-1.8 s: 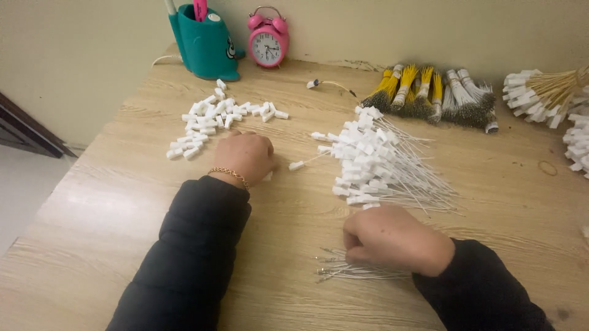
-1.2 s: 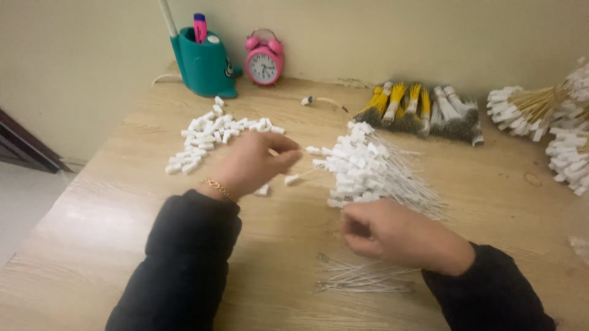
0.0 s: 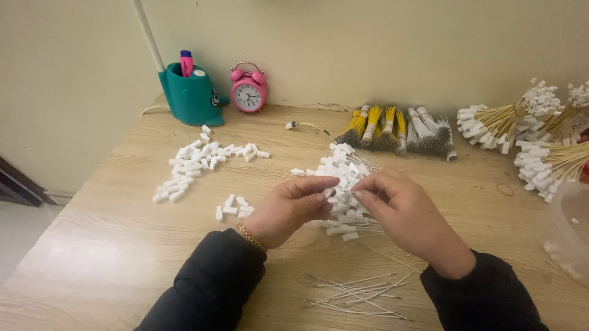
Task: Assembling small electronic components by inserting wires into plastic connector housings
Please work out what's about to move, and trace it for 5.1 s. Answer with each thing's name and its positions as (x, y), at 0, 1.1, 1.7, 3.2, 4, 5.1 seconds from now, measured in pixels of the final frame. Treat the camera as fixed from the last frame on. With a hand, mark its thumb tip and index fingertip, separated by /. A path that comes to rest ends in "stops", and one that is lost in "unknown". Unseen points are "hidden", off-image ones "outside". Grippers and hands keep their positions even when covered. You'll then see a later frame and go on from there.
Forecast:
right hand: (359, 193)/(353, 192) (357, 204)/(357, 208) (357, 196)/(357, 200) (360, 184)/(358, 193) (361, 188)/(367, 196) (356, 191)/(361, 199)

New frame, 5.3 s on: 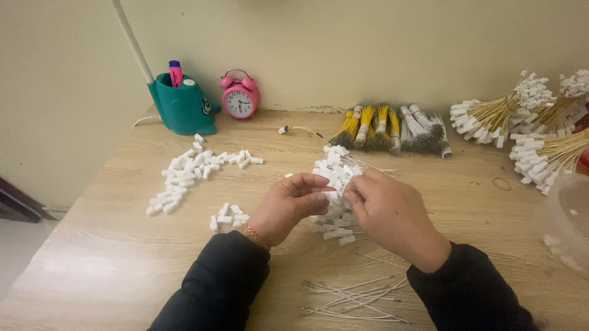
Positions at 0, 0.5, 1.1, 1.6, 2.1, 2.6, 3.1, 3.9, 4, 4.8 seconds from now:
white plastic connector housing: hidden hidden hidden hidden (293, 175) (303, 192) (304, 178) (317, 191) (317, 192) hidden
thin white wire with metal terminals: (385, 262) (385, 262) (377, 257) (371, 252) (365, 167) (372, 161) (362, 189) (357, 182) stops
left hand: (325, 197)/(326, 183) (324, 195)/(325, 180) (251, 210)/(253, 194) (253, 220)/(253, 215) (293, 170)/(295, 166) (311, 181)/(314, 169) (307, 178)/(309, 166) (324, 191)/(330, 183) (324, 192)/(330, 185) (319, 193)/(326, 185)
right hand: (350, 192)/(354, 202) (343, 192)/(346, 201) (366, 260)/(373, 254) (363, 253)/(374, 257) (376, 170)/(371, 171) (375, 163)/(370, 170) (362, 187)/(359, 197) (362, 181)/(359, 186) stops

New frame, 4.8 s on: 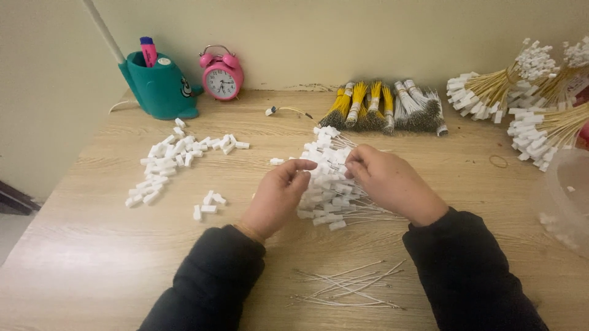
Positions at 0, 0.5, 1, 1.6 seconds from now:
left hand: (306, 178)/(314, 169) (327, 180)/(329, 170) (322, 168)/(321, 159) (316, 167)/(314, 156)
right hand: (352, 165)/(349, 169) (353, 165)/(351, 171) (351, 166)/(348, 171) (347, 181)/(343, 178)

